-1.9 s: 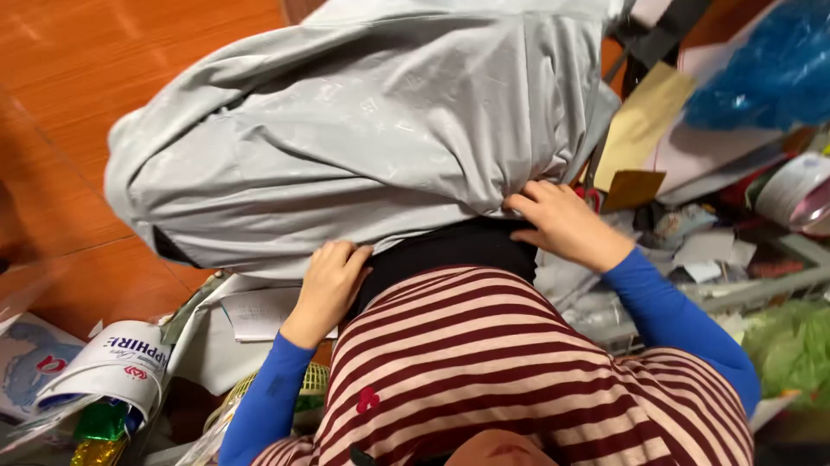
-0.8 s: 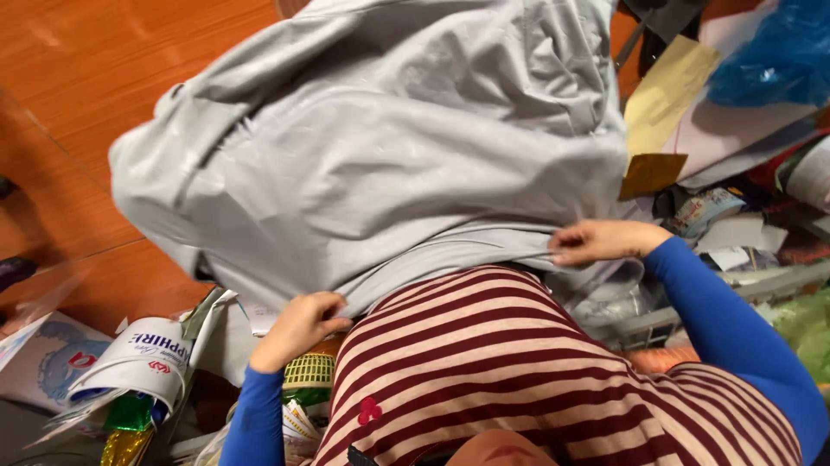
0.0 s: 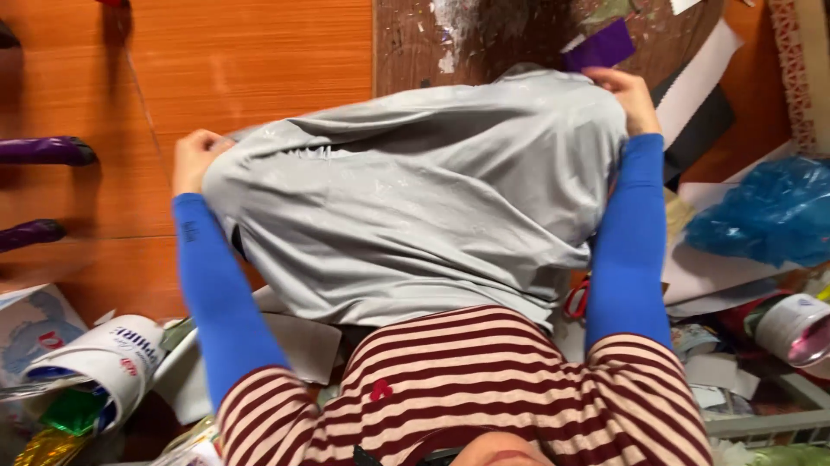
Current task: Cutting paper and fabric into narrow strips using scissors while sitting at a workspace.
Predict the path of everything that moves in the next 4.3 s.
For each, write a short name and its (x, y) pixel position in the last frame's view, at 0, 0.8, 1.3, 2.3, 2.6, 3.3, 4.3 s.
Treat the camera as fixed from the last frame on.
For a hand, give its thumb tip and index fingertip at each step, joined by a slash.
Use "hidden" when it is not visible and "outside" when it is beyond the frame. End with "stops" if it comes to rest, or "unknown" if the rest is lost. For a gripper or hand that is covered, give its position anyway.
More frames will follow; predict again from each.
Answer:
light gray patterned cloth: (415, 201) (424, 191) (413, 178) (433, 168) (435, 172) (402, 170) (438, 151)
left hand: (232, 141)/(227, 141) (469, 232)/(470, 198) (522, 298)/(526, 291) (257, 73)/(255, 71) (259, 88)/(258, 92) (407, 74)/(407, 57) (428, 62)/(431, 86)
right hand: (589, 88)/(586, 71) (575, 191)/(603, 171) (554, 93)/(537, 66) (439, 63)/(448, 64) (428, 75)/(440, 75) (420, 71)/(432, 67) (587, 21)/(554, 37)

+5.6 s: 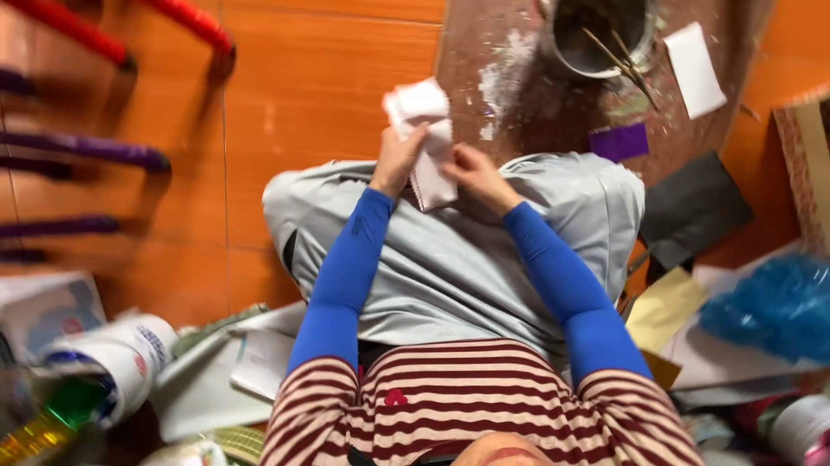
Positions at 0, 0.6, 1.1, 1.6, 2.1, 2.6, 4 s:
red paper strip with white back and zigzag edge: (425, 142) (396, 140) (407, 129) (480, 125) (442, 122) (432, 120) (467, 117)
pale pink paper strip with zigzag edge: (433, 155) (454, 139) (422, 125) (468, 99) (707, 151) hidden hidden
pale yellow paper sheet: (663, 312) (663, 312) (663, 312) (663, 312) (663, 312) (663, 312) (683, 280)
small gold foil piece with white back: (661, 369) (661, 369) (661, 369) (661, 369) (661, 369) (661, 369) (701, 353)
left hand: (421, 125)/(427, 117) (384, 119)/(395, 118) (371, 113)/(377, 99) (398, 106)/(412, 96) (387, 119)/(381, 111) (392, 127)/(384, 121) (414, 127)/(412, 103)
right hand: (442, 168)/(439, 157) (462, 139)/(458, 127) (439, 117)/(463, 84) (477, 107)/(479, 82) (756, 143)/(748, 158) (644, 108)/(640, 76) (717, 272)/(720, 282)

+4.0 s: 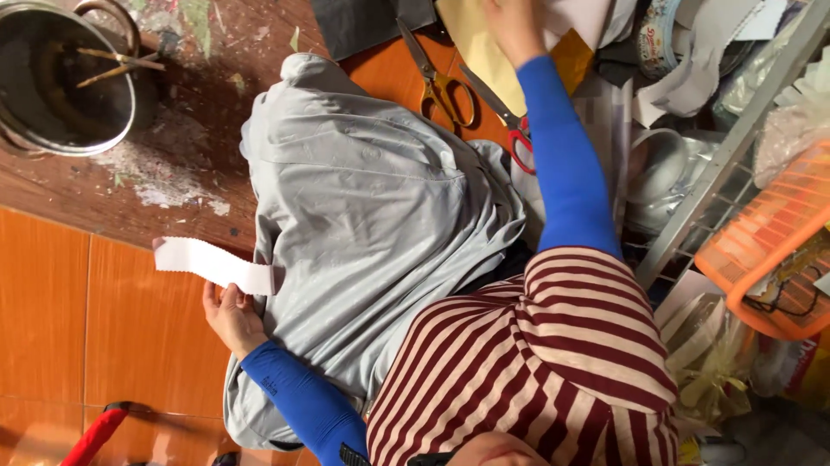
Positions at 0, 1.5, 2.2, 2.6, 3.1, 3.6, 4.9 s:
red paper strip with white back and zigzag edge: (215, 264) (219, 274) (222, 273) (223, 273) (223, 276) (226, 276) (217, 307)
pale yellow paper sheet: (482, 45) (529, 73) stops
small gold foil piece with white back: (571, 58) (589, 107) (589, 107) (589, 107) (589, 107) (589, 107) hidden
left hand: (231, 286)/(209, 277) (233, 292)/(209, 284) (235, 292)/(213, 283) (235, 292)/(214, 283) (236, 294)/(215, 285) (239, 295)/(218, 286) (223, 311)/(201, 292)
right hand: (486, 4)/(500, 1) (726, 74)/(725, 71) (707, 87)/(723, 71) (698, 84)/(694, 90) (692, 71)/(697, 75) (692, 79)/(689, 84) (234, 295)/(228, 296)

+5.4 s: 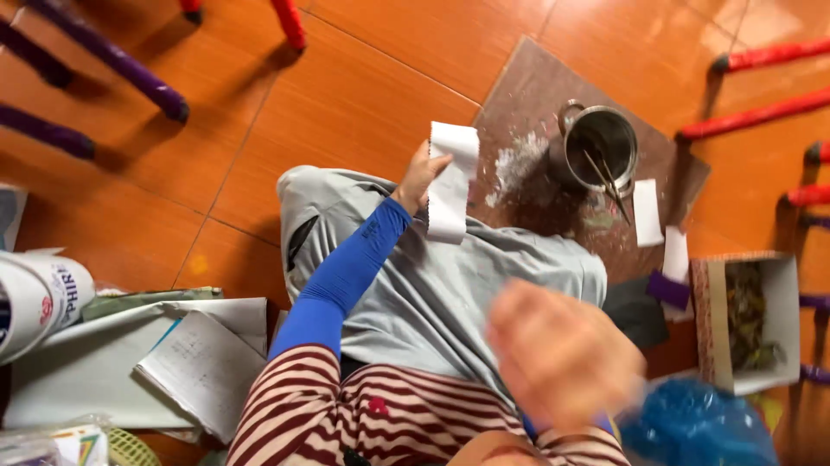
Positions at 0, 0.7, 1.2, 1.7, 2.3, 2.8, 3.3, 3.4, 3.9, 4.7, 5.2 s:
red paper strip with white back and zigzag edge: (450, 181) (450, 167) (454, 171) (469, 170) (474, 210) (475, 212) (473, 210) (473, 210) (475, 203) (506, 182) (487, 176)
left hand: (450, 157)/(452, 142) (451, 153)/(452, 137) (456, 162)/(453, 138) (463, 136)/(496, 147) (466, 165)/(497, 196) (470, 172)/(497, 197) (467, 172)/(497, 192) (466, 173)/(497, 191) (481, 199)/(492, 197) (443, 167)/(452, 161) (427, 161)/(434, 152)
right hand: (526, 384)/(526, 392) outside/(534, 465) (490, 177)/(484, 166) (469, 207)/(474, 184) (502, 177)/(506, 160) (499, 172)/(503, 162) (501, 166)/(508, 160) (503, 163)/(507, 150) (509, 160)/(511, 154) (564, 188)/(557, 185) (542, 193)/(535, 189)

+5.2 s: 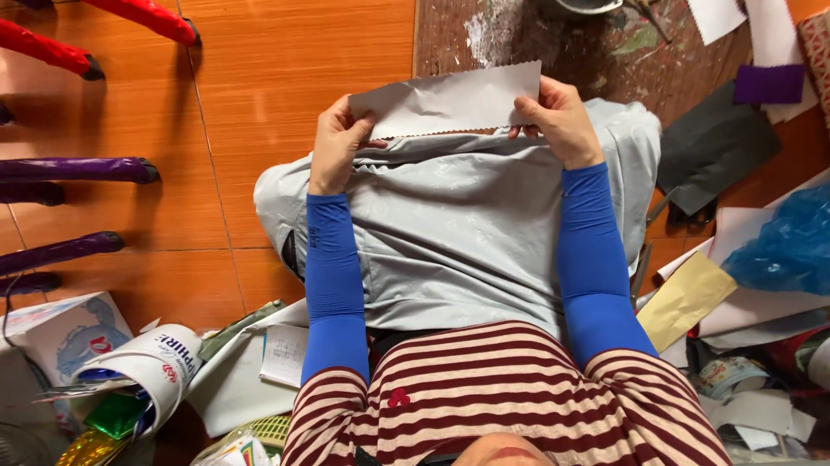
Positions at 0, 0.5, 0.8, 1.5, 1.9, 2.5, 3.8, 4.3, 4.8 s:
red paper strip with white back and zigzag edge: (446, 102) (452, 120) (461, 132) (460, 174) (455, 171) (448, 155) (449, 172) (448, 172) (446, 145)
left hand: (373, 114)/(378, 99) (360, 133)/(368, 129) (361, 160)/(368, 158) (470, 175)/(473, 190) (461, 158)/(461, 183) (448, 138)/(460, 153) (451, 147)/(464, 167) (450, 150)/(461, 173) (445, 125)/(458, 142)
right hand: (518, 97)/(511, 94) (534, 107)/(526, 99) (549, 105)/(541, 105) (510, 132)/(497, 132) (520, 133)/(499, 137) (482, 115)/(469, 120) (461, 120)/(457, 130) (482, 107)/(471, 114) (479, 98)/(469, 104)

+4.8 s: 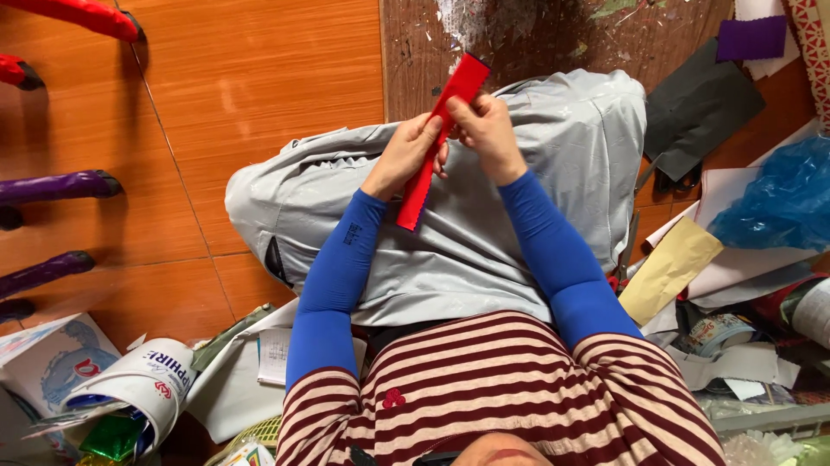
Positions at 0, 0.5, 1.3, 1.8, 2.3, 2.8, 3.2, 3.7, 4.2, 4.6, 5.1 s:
red paper strip with white back and zigzag edge: (441, 140) (461, 108) (484, 81) (505, 53) (487, 89) (349, 107) (321, 113) (322, 118) (316, 77) (354, 79) (351, 78)
red-handled scissors: (622, 265) (622, 265) (622, 265) (622, 265) (622, 265) (622, 265) (607, 263) (624, 277) (691, 236) (461, 243) (452, 237)
left hand: (438, 119)/(453, 135) (438, 125)/(457, 141) (443, 121)/(458, 139) (428, 128)/(436, 122) (417, 115)/(423, 120) (348, 90)/(361, 83) (330, 96)/(324, 84) (335, 96)/(320, 84) (316, 66)/(316, 59) (335, 56)/(339, 51) (334, 59)/(342, 49)
right hand: (472, 90)/(463, 96) (449, 102)/(445, 113) (446, 100)/(446, 105) (456, 83)/(454, 84) (524, 61)/(518, 60) (463, 181)/(457, 156) (589, 281)/(616, 254) (615, 300)/(642, 260) (688, 241)/(679, 222) (502, 248)/(447, 261) (489, 230)/(437, 255)

